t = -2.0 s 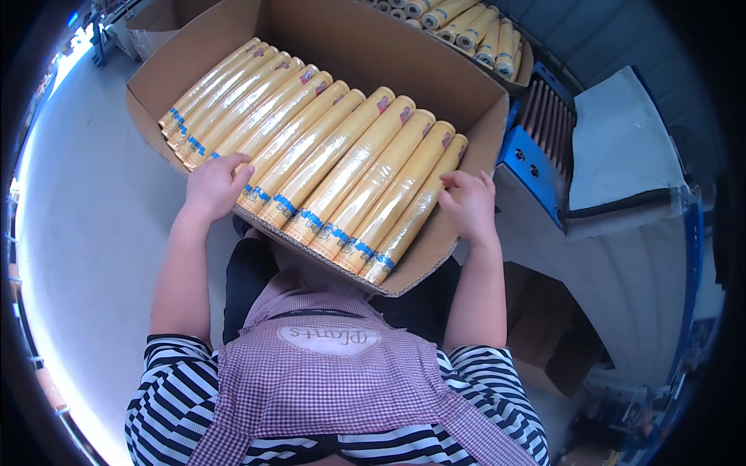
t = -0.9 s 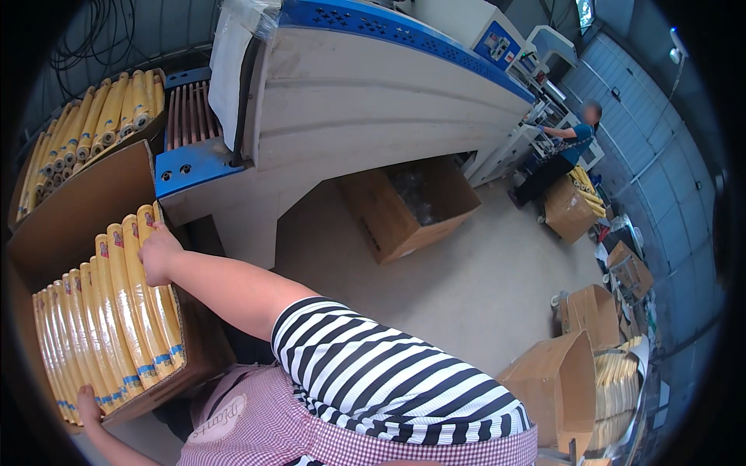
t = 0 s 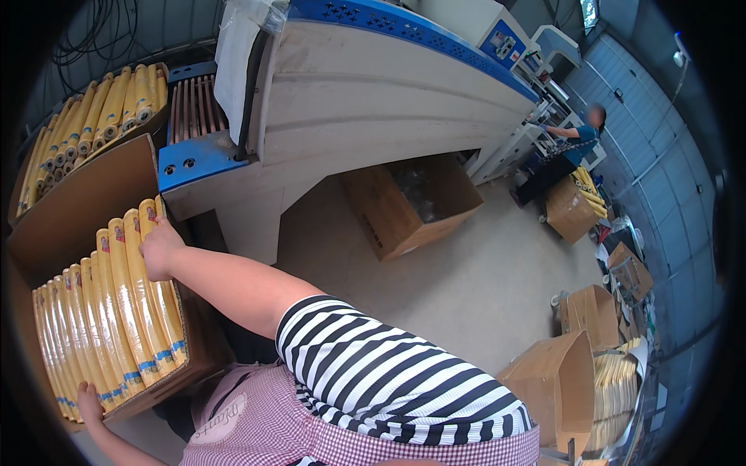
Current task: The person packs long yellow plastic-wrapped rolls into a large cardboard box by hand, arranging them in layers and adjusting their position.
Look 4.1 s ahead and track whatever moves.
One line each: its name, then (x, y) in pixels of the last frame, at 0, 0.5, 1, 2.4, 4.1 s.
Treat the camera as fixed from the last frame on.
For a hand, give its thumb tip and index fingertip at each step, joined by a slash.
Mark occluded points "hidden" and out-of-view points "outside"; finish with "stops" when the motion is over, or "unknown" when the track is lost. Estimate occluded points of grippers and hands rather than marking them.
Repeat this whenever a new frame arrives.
right hand: (156, 268)/(155, 258) (156, 267)/(155, 258) (154, 267)/(155, 263) (166, 261)/(162, 243) (140, 206)/(137, 191)

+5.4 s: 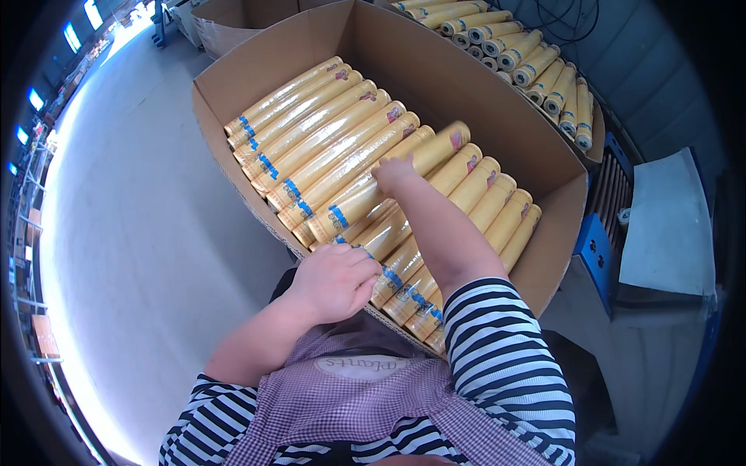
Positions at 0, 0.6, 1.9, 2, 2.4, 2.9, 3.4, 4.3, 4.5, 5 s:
yellow plastic-wrapped roll: (390, 178) (388, 193) (399, 202) stops
yellow plastic-wrapped roll: hidden (621, 201) (442, 192) (399, 175) (377, 181) (375, 176) (380, 183) stops
left hand: (371, 283)/(375, 275) (366, 277)/(377, 264) (315, 229)/(327, 158) (300, 203)/(310, 157) (332, 205)/(325, 184) (333, 207)/(325, 189) (335, 201)/(322, 186) (336, 205)/(320, 205) stops
right hand: (386, 182)/(375, 176) (389, 207)/(369, 182) (407, 174)/(391, 154) (384, 163)/(365, 148) (345, 210)/(343, 192) (352, 206)/(336, 188) (497, 221)/(490, 188) (513, 265)/(524, 240) stops

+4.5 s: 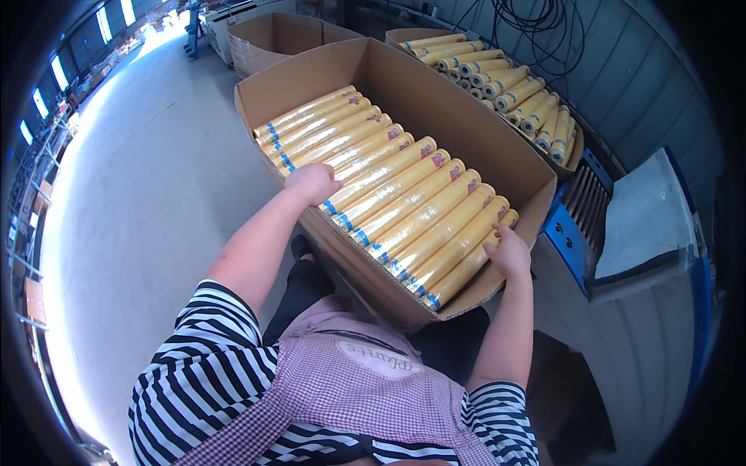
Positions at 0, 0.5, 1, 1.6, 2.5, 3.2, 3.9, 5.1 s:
yellow plastic-wrapped roll: hidden hidden hidden hidden (593, 203) (566, 147) (457, 100) (359, 165)
left hand: (339, 185)/(328, 185) (340, 184)/(327, 186) (340, 183)/(326, 185) (340, 183)/(325, 185) (337, 191)/(324, 190) (337, 192)/(326, 190) (380, 159)/(367, 124) (329, 208)/(323, 209)
right hand: (487, 246)/(496, 227) (488, 244)/(496, 227) (486, 244)/(495, 227) (486, 243)/(495, 227) (554, 195)/(562, 172) (581, 178)/(587, 159) (578, 111)/(557, 89) (341, 187)/(338, 179)

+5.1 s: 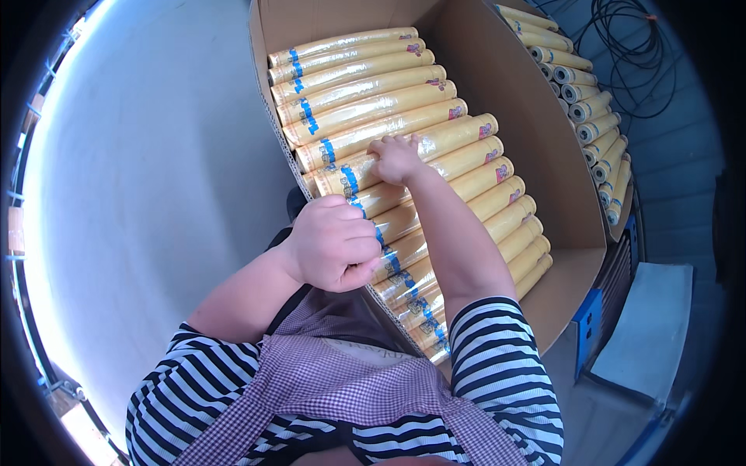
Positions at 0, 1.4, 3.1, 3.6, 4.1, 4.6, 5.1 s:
yellow plastic-wrapped roll: hidden hidden hidden (622, 307) (612, 276) (584, 254) (447, 106)
left hand: (373, 258)/(363, 257) (380, 183)/(360, 180) unknown
right hand: (374, 170)/(371, 155) (539, 292)/(550, 280) (539, 292)/(548, 279) (556, 280)/(568, 264) (608, 299)/(622, 280) (545, 214)/(548, 192) (433, 107)/(423, 87)

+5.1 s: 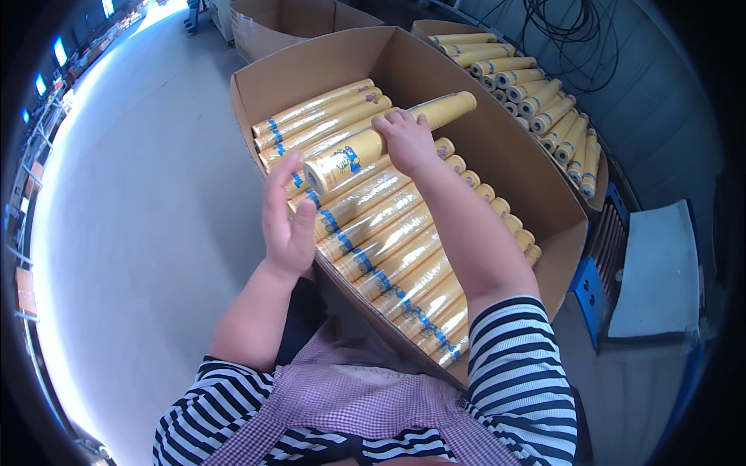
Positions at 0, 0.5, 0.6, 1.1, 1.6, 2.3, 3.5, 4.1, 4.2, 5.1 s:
yellow plastic-wrapped roll: (390, 136) (357, 176) (360, 172) (367, 171) stops
yellow plastic-wrapped roll: hidden (600, 227) (600, 227) (609, 231) (594, 208) (340, 154) (355, 155) stops
left hand: (321, 207)/(307, 167) (356, 234)/(355, 221) (356, 234)/(353, 221) (345, 226)/(343, 216) (346, 227)/(342, 217) (366, 237)/(360, 220) (365, 218)/(358, 213) (251, 211)/(249, 196) (241, 222)/(245, 213) (274, 174)/(303, 174)
right hand: (386, 141)/(374, 127) (337, 193)/(329, 171) (349, 188)/(342, 165) (601, 222)/(618, 206) (580, 209)/(583, 187) (322, 174)/(314, 166) (488, 295)/(485, 260) (502, 315)/(513, 290) (502, 314)/(513, 290) (506, 332)/(518, 301)

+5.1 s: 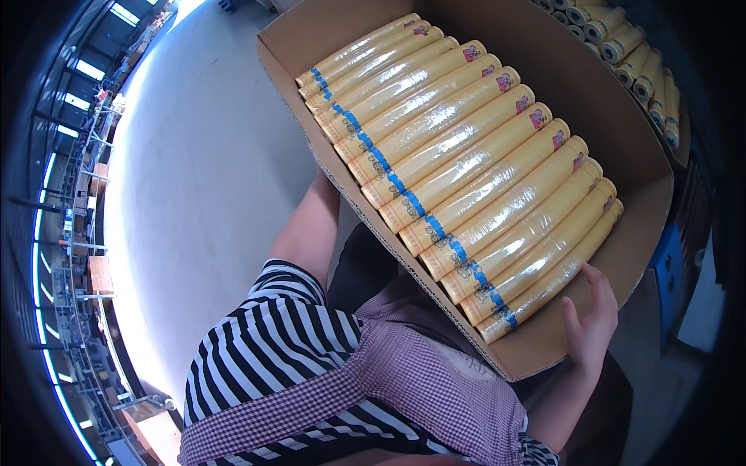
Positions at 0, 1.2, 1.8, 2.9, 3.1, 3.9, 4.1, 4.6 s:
yellow plastic-wrapped roll: hidden (703, 232) (698, 202) (399, 54) (388, 80) (388, 74) stops
left hand: (315, 120)/(351, 117) (336, 149)/(369, 126) (366, 170)/(394, 153) (373, 198)/(402, 193) (373, 201)/(401, 195) (370, 195)/(398, 187) (369, 190)/(395, 180) (364, 183)/(391, 173)
right hand: (570, 305)/(589, 268) (562, 297)/(581, 269) (681, 219)/(697, 194) (412, 49)/(402, 46) (400, 77)/(390, 77) (411, 153)/(395, 135) (482, 250)/(467, 216) (568, 284)/(589, 260)

